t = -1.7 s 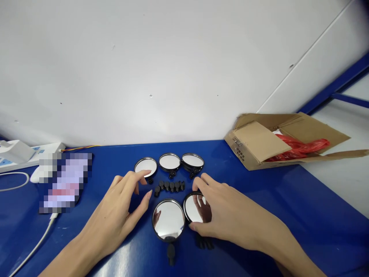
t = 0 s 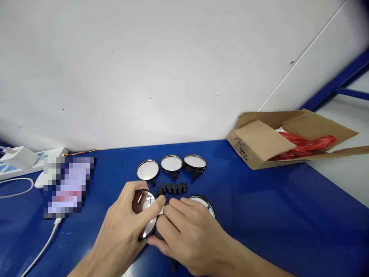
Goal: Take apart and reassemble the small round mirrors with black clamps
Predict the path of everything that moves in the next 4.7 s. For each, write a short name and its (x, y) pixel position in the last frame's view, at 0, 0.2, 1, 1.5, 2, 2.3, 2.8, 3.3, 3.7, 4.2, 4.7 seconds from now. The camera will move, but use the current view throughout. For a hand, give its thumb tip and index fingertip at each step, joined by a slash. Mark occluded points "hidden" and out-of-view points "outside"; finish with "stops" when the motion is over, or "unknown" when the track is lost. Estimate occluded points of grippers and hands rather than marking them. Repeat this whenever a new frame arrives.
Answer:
small round mirror with black rim: (145, 213) (144, 218) (136, 203) (139, 203) stops
small black plastic clamp: hidden hidden (194, 175) (203, 187) (199, 184) (196, 180) (195, 184) (196, 185) (194, 186) (190, 186) (190, 187)
left hand: (145, 213)/(162, 198) (143, 216)/(159, 206) (135, 203)/(151, 191) (138, 203)/(153, 192) (138, 204)/(154, 192) (139, 203)/(154, 191) (142, 200)/(155, 190) (140, 202)/(155, 190) (141, 201)/(156, 189) (139, 203)/(155, 188) (138, 205)/(155, 186)
right hand: (147, 239)/(162, 230) (146, 257)/(164, 242) (189, 176)/(182, 176) (191, 186)/(201, 190) (190, 186)/(193, 188) (194, 181)/(188, 182) (193, 183)/(196, 188) (196, 184)/(201, 192) (197, 186)/(203, 194) (195, 182)/(202, 193) (185, 185)/(188, 194)

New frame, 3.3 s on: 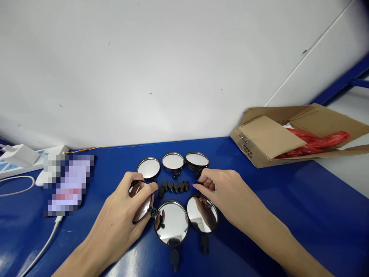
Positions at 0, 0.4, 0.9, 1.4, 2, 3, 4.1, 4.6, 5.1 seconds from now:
small round mirror with black rim: (141, 201) (141, 201) (140, 200) (140, 200) (147, 214) (173, 161) (158, 152) stops
left hand: (141, 201)/(156, 189) (141, 200)/(156, 188) (140, 201)/(156, 187) (139, 204)/(156, 184) (148, 209)/(162, 192) (151, 204)/(159, 202) (146, 193)/(156, 183) (145, 191)/(152, 181) (145, 192)/(152, 185)
right hand: (198, 183)/(204, 190) (199, 185)/(206, 193) (197, 180)/(204, 192) (186, 184)/(191, 194) (160, 239)/(154, 243) (182, 178)/(173, 174) (184, 178)/(176, 179) (156, 154)/(163, 145) (149, 152)/(157, 147)

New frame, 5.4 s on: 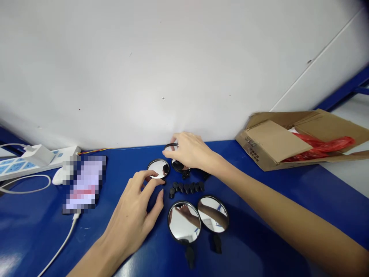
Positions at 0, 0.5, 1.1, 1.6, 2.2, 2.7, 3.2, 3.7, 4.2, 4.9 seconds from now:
small round mirror with black rim: (174, 150) (182, 160) stops
small round mirror with black rim: (184, 222) (184, 222) (184, 222) (184, 226) (184, 227) (184, 230) (182, 220) (170, 201) (166, 218) (165, 230)
small black plastic clamp: (190, 254) (190, 254) (190, 254) (190, 257) (193, 260) (199, 262) (197, 236) (195, 212) (186, 234) (195, 254)
left hand: (160, 192)/(165, 185) (161, 193)/(166, 186) (191, 261)/(204, 226) (188, 266)/(202, 226) (188, 264)/(197, 218) (183, 251)/(195, 217) (185, 235)/(186, 199) (178, 210)/(168, 176) (177, 223)/(183, 198) (163, 231)/(183, 236)
right hand: (167, 151)/(172, 147) (172, 161)/(180, 157) (192, 174)/(190, 179) (202, 187)/(199, 194) (199, 193)/(195, 200) (196, 203)/(200, 217) (194, 219)/(187, 189) (185, 211)/(195, 217) (175, 235)/(189, 233) (190, 272)/(194, 274)

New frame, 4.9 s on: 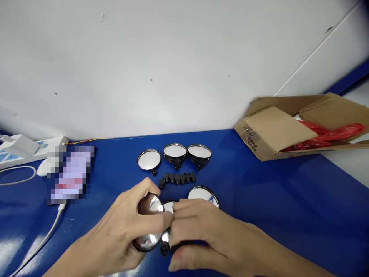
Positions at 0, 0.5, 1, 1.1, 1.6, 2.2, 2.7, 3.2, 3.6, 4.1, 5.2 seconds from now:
small round mirror with black rim: (148, 222) (144, 200) (142, 195) (142, 195) (142, 194) (140, 190) (142, 194) (143, 191) (145, 191) (142, 159) (148, 158)
small black plastic clamp: (176, 247) (194, 172) (198, 171) (195, 173) hidden hidden hidden hidden hidden hidden hidden
left hand: (147, 222)/(168, 228) (147, 199)/(162, 190) (147, 196)/(161, 183) (147, 196)/(161, 184) (149, 195)/(160, 181) (149, 191)/(157, 177) (149, 192)/(159, 176) (149, 188)/(151, 168) (138, 189)/(154, 169) (127, 175)/(127, 145) (155, 216)/(160, 182)
right hand: (166, 268)/(174, 267) (188, 175)/(182, 172) (193, 170)/(197, 172) (190, 173)/(193, 175) (166, 194)/(168, 192) (169, 192)/(169, 189) (166, 189)/(166, 185) (165, 200)/(162, 196) (156, 204)/(162, 197) (153, 171)/(159, 170) (174, 172)/(174, 177)

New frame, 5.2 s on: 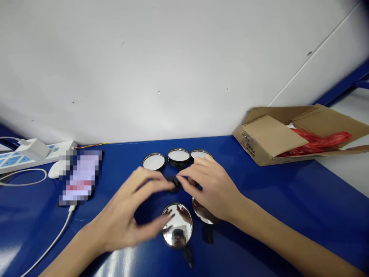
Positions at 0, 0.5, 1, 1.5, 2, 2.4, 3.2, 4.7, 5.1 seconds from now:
small round mirror with black rim: (176, 225) (175, 221) (163, 197) (164, 223) (169, 241) (156, 219) (152, 206) (155, 209) (159, 200)
small black plastic clamp: (188, 256) (187, 249) (187, 205) (187, 201) (186, 196) (186, 193) (177, 181) hidden hidden
left hand: (164, 215)/(168, 183) (168, 235)/(187, 210) (168, 207)/(173, 172) (176, 226)/(183, 194) (174, 234)/(191, 216) (158, 208)/(175, 191) (157, 198)/(165, 191) (160, 206)/(166, 196) (160, 202)/(166, 176)
right hand: (180, 174)/(180, 179) (191, 180)/(190, 187) (174, 213)/(185, 206) (166, 234)/(179, 228) (184, 258)/(201, 261) (178, 201)/(174, 197) (178, 186)/(175, 181) (168, 210)/(167, 202) (173, 207)/(177, 204)

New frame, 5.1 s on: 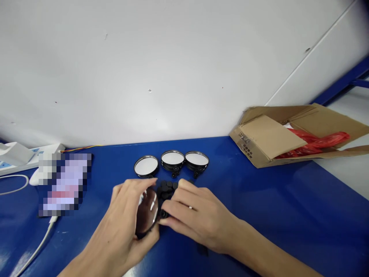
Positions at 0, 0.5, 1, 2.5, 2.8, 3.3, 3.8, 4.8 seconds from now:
small round mirror with black rim: (147, 211) (197, 152) (198, 156) stops
small round mirror with black rim: (202, 211) (202, 211) (202, 211) (168, 208) (157, 192) (148, 213) (147, 230) (147, 232)
small black plastic clamp: (204, 245) (204, 245) (204, 245) hidden (181, 196) (167, 215) (171, 239) (176, 237)
left hand: (150, 211)/(156, 183) (152, 199)/(149, 171) (148, 199)/(147, 171) (152, 207)/(162, 182) (150, 189)/(155, 179) (150, 212)/(162, 191) (150, 221)/(170, 214) (144, 226)/(168, 216)
right hand: (162, 218)/(168, 213) (205, 156)/(208, 165) (200, 163)/(210, 174) (170, 220)/(157, 191) (168, 209)/(174, 194) (162, 225)/(172, 221) (169, 244)/(163, 258) (168, 248)/(172, 255)

